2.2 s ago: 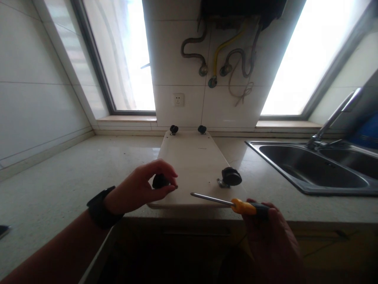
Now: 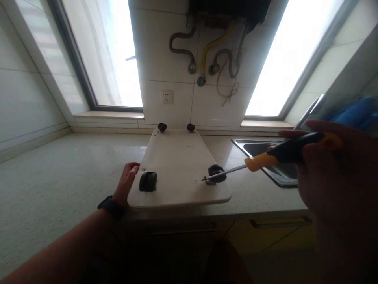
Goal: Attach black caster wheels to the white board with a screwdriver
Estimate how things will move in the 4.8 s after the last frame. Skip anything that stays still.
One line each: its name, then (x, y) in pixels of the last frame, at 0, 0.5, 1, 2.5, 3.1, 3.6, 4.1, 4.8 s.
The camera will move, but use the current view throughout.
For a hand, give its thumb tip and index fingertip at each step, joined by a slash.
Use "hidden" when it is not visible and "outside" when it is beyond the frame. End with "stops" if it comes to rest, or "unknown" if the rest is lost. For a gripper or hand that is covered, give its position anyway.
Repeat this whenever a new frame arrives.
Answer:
orange and black screwdriver: (269, 159) (234, 146) (221, 144) (222, 147) (223, 151) (230, 156) (229, 155) (222, 147)
small metal screw: (204, 178) (207, 180) (206, 179) (207, 182) (209, 182) (212, 181) (215, 182) (216, 182)
right hand: (295, 143)/(307, 123) (244, 127)/(245, 103) (222, 127)/(217, 103) (225, 129)/(220, 107) (230, 134)/(218, 111) (244, 146)/(230, 123) (237, 144)/(229, 125) (217, 126)/(217, 111)

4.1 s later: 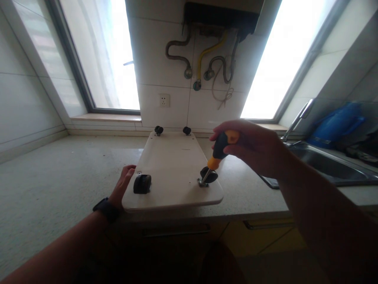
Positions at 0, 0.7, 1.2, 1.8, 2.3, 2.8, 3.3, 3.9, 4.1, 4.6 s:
orange and black screwdriver: (216, 159) (212, 151) (217, 148) (213, 149) stops
small metal screw: (202, 184) (206, 184) (214, 178) hidden hidden hidden hidden hidden hidden hidden
left hand: (134, 167)/(137, 168) (127, 164)/(130, 165) (192, 165)/(185, 158) (218, 167)/(210, 159) (211, 168)/(214, 168) (211, 169)/(215, 169) (212, 168)/(212, 168) (213, 167)/(216, 166) (211, 167)/(216, 166) (210, 166)/(212, 165)
right hand: (223, 149)/(214, 132) (207, 132)/(207, 117) (203, 131)/(219, 127) (206, 134)/(211, 124) (213, 138)/(210, 121) (217, 136)/(211, 116) (216, 132)/(211, 115) (217, 136)/(211, 114) (213, 139)/(213, 121) (218, 134)/(210, 115)

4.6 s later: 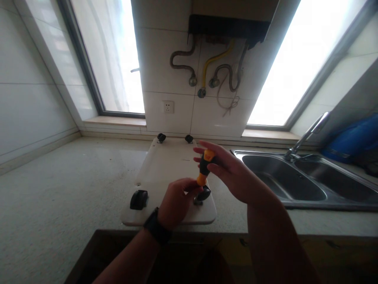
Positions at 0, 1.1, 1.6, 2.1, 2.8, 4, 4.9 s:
orange and black screwdriver: (203, 176) (199, 177) (201, 178) (204, 179) (202, 178) (198, 180) (253, 193)
left hand: (202, 189)/(205, 187) (202, 189)/(205, 190) (204, 190)/(203, 189) (205, 189)/(206, 189) (202, 190)/(205, 191) (200, 193)/(201, 194) (171, 221)/(182, 195)
right hand: (207, 166)/(202, 145) (201, 167)/(200, 142) (193, 169)/(203, 155) (202, 166)/(203, 156) (198, 164)/(202, 153) (196, 168)/(197, 157) (273, 168)/(269, 162)

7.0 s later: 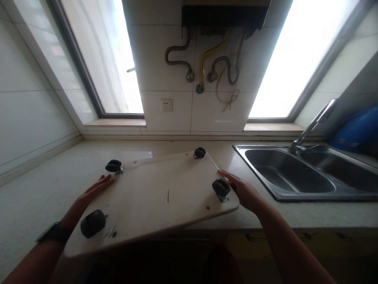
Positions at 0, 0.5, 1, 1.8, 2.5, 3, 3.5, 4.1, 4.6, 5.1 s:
white board with caster wheels: (159, 193) (174, 201) (187, 177) (190, 178) (188, 180) (186, 179) (185, 178) (183, 176) (184, 176) (203, 177)
orange and black screwdriver: (233, 186) (255, 194) (282, 205) (257, 192) (235, 151) (179, 181) (160, 193) (256, 158) stops
left hand: (105, 192)/(115, 181) (115, 191)/(126, 184) (131, 187)/(129, 182) (148, 167)/(148, 174) (149, 171)/(148, 180) unknown
right hand: (227, 187)/(220, 172) (255, 205)/(247, 188) (271, 177)/(273, 181) (235, 157)/(238, 164) (231, 166)/(229, 157) (173, 189)/(167, 177) (160, 193)/(156, 193) (197, 180)/(196, 181) (213, 169)/(211, 171) (233, 163)/(228, 162)

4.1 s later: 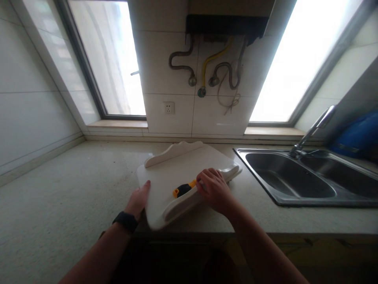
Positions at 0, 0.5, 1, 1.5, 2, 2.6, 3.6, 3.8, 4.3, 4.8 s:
white board with caster wheels: (185, 178) (186, 178) (204, 180) (207, 181) (223, 176) (235, 168) (238, 164) stops
left hand: (150, 182)/(155, 187) (169, 200)/(170, 208) (208, 219)/(206, 233) (184, 193)/(173, 174) (205, 189)/(194, 173) (220, 177)/(210, 165) (228, 173)/(218, 160) (229, 174)/(220, 160) (230, 176)/(218, 162) (175, 214)/(181, 195)
right hand: (198, 183)/(198, 184) (214, 172)/(213, 174) (234, 167)/(229, 166) (244, 207)/(248, 191) (262, 197)/(264, 185) (270, 182)/(269, 173) (268, 171)/(269, 166) (269, 171)/(270, 167) (269, 172)/(272, 170) (270, 172)/(274, 171)

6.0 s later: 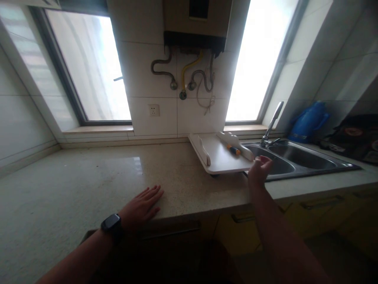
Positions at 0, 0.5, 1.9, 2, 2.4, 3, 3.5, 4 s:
right hand: (255, 155)/(258, 153) (178, 195)/(175, 180) (174, 198)/(177, 181) unknown

